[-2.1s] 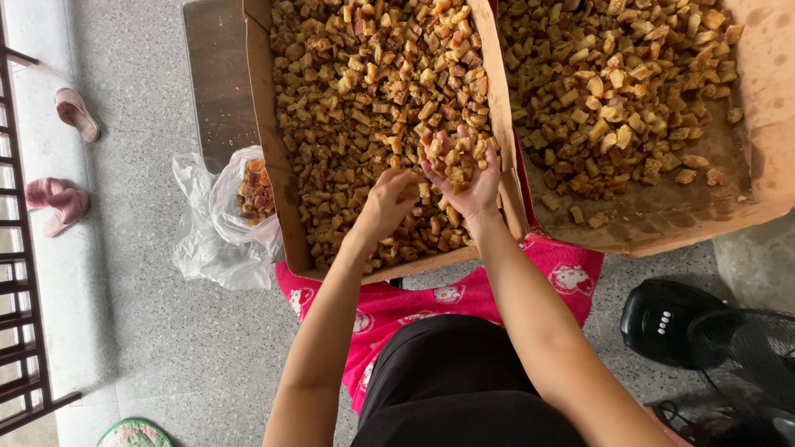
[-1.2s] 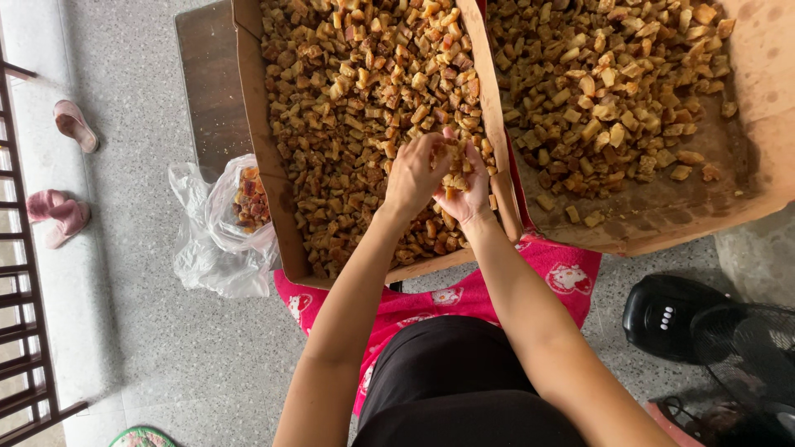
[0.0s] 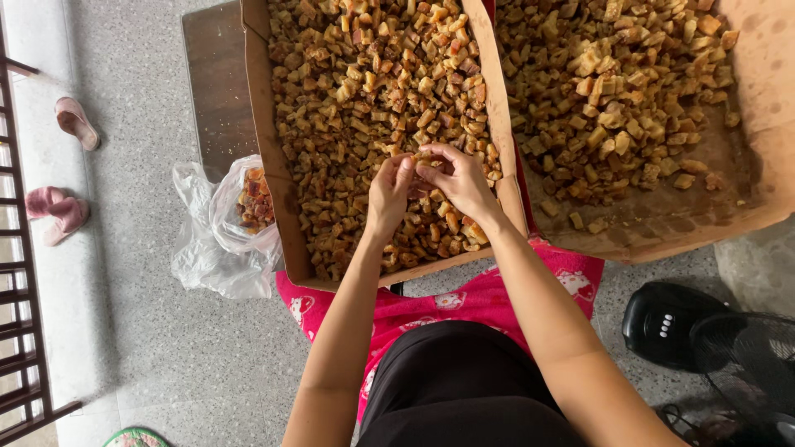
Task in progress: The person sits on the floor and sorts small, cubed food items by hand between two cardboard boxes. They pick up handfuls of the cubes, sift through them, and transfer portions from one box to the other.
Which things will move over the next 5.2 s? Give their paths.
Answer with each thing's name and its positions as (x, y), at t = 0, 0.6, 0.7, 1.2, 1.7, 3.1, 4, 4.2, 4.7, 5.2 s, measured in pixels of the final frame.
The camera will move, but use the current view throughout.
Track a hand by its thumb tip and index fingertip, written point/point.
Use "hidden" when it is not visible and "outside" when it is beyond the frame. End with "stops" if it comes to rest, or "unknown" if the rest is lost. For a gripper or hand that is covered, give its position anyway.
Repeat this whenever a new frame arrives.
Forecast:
handful of fried food cubes: (422, 163) (417, 167) (418, 167) (444, 169) (427, 192) (437, 198) (436, 218) (432, 217) (461, 184) (618, 130)
left hand: (407, 160)/(414, 157) (384, 161)/(407, 163) (387, 162)/(408, 158) (442, 179)/(447, 161) (405, 161)/(415, 170) (416, 167)/(432, 173) (467, 146)/(468, 141) (452, 148)/(456, 143) (396, 137)/(412, 140) (236, 212)/(230, 202)
right hand: (420, 171)/(420, 149) (443, 170)/(429, 150) (444, 162)/(429, 148) (458, 154)/(435, 145) (434, 169)/(413, 172) (454, 158)/(427, 162) (442, 181)/(431, 190) (432, 184)/(427, 191) (471, 149)/(457, 157) (664, 81)/(657, 84)

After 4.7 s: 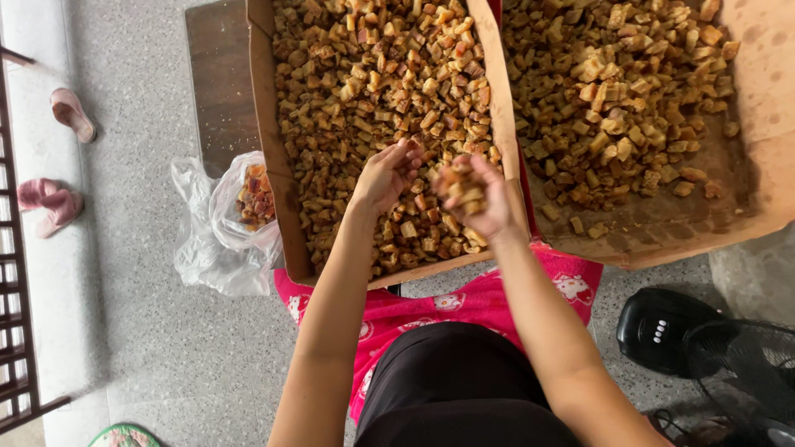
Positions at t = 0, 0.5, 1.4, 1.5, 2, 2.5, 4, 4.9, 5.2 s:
handful of fried food cubes: (463, 190) (620, 141) hidden hidden hidden hidden hidden hidden hidden
handful of fried food cubes: hidden hidden hidden hidden hidden hidden (420, 186) (436, 186) (440, 192)
left hand: (400, 141)/(416, 144) (237, 211)/(231, 201) (427, 192)/(427, 181) (425, 187)/(425, 174) (407, 164)/(407, 153) (387, 183)/(387, 178) (408, 182)/(415, 171) (322, 182)/(324, 177) (242, 191)/(245, 187)
right hand: (474, 155)/(460, 163) (668, 95)/(660, 97) (478, 114)/(474, 117) (465, 120)/(458, 119) (461, 123)/(455, 123) (478, 149)/(479, 146) (425, 173)/(413, 174) (442, 174)/(436, 174) (445, 171)/(440, 177)

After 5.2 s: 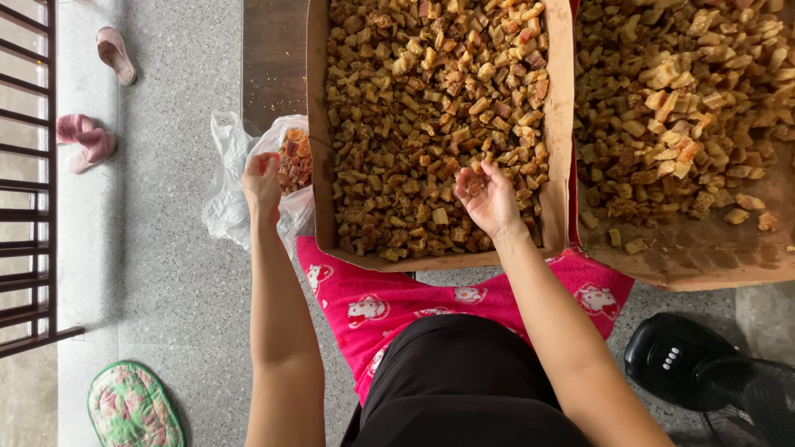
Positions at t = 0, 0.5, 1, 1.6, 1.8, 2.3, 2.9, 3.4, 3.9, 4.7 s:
handful of fried food cubes: (476, 183) (484, 188) (484, 184) (477, 175) (475, 173) (485, 176) (495, 176) (486, 178) (486, 174) (671, 78)
left hand: (273, 157)/(276, 154) (409, 170)/(401, 165) (412, 180)/(408, 164) (432, 201)/(414, 168) (445, 258)/(425, 206) (427, 182)/(434, 171) (462, 217)/(459, 182) (427, 181)/(424, 173) (453, 143)/(455, 133) (398, 202)/(365, 168)
right hand: (484, 162)/(478, 167) (494, 161)/(490, 167) (496, 161)/(488, 161) (503, 154)/(479, 147) (504, 156)/(479, 147) (513, 157)/(489, 144) (520, 150)/(496, 143) (511, 151)/(489, 141) (508, 152)/(489, 142) (766, 39)/(770, 39)

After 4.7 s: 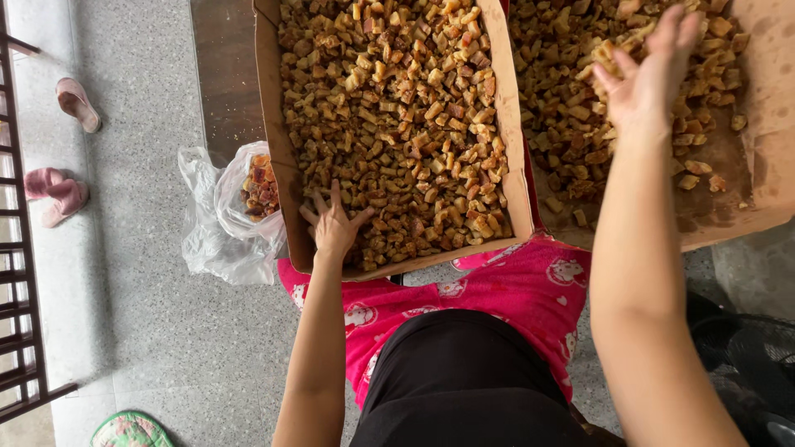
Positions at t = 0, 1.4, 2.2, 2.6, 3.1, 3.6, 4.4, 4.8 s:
handful of fried food cubes: hidden (455, 166) (436, 187) (436, 180) (455, 169) (446, 172) (480, 159) (468, 166)
left hand: (372, 211)/(334, 182) (423, 148)/(420, 133) (423, 168)/(428, 153) (409, 154)/(412, 140) (450, 187)/(448, 168) (428, 149)/(431, 152) (441, 191)/(436, 153) (386, 205)/(385, 194)
right hand: (686, 13)/(693, 12) (479, 145)/(452, 137) (437, 161)/(427, 167) (445, 163)/(431, 160) (482, 146)/(443, 142) (478, 145)/(443, 142) (511, 139)/(487, 127) (496, 139)/(469, 130)

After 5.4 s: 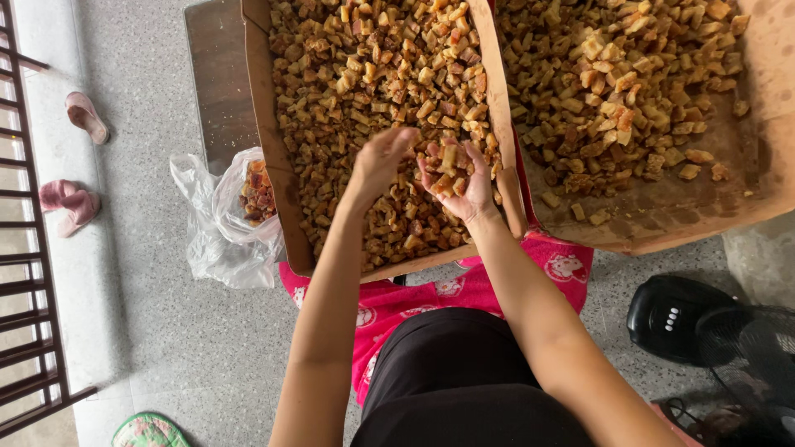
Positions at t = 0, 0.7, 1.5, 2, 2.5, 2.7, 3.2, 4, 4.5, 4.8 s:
handful of fried food cubes: (448, 169) (456, 163) (431, 187) (445, 178) (446, 172) (449, 168) (646, 24) hidden hidden hidden
left hand: (408, 135)/(416, 132) (359, 169)/(365, 156) (419, 158)/(422, 156) (437, 173)/(437, 151) (387, 183)/(374, 159) (406, 209)/(386, 176) (370, 173)/(343, 143) (348, 157)/(328, 135) (437, 169)/(438, 153) (438, 149)/(444, 140)
right hand: (468, 144)/(448, 143) (482, 139)/(459, 134) (441, 160)/(418, 156) (460, 149)/(434, 153) (461, 146)/(435, 148) (468, 144)/(446, 143) outside (434, 157)/(430, 149) (461, 153)/(434, 154) (468, 145)/(437, 143)

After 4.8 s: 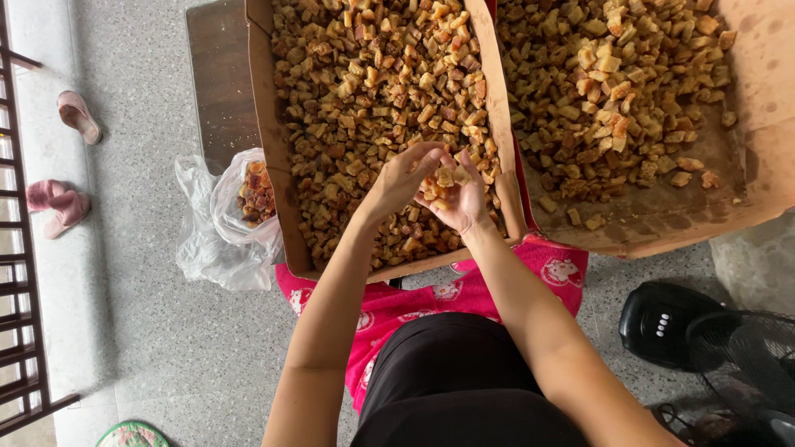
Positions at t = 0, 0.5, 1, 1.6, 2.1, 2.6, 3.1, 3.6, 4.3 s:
handful of fried food cubes: (441, 185) (435, 185) (439, 191) (431, 190) (439, 198) (433, 188) (439, 185) (464, 168) (456, 171)
left hand: (438, 153)/(444, 145) (410, 162)/(413, 123) (424, 173)/(421, 161) (390, 158)/(402, 148) (425, 174)/(427, 173) (403, 162)/(407, 151) (421, 155)/(423, 138) (433, 219)/(417, 181) (416, 189)/(418, 182)
right hand: (467, 150)/(437, 148) (451, 157)/(427, 152) (445, 165)/(424, 157) (436, 171)/(414, 164) (435, 172)/(413, 168) (449, 159)/(425, 159) (456, 157)/(428, 162) (491, 148)/(472, 143) (480, 151)/(457, 142)

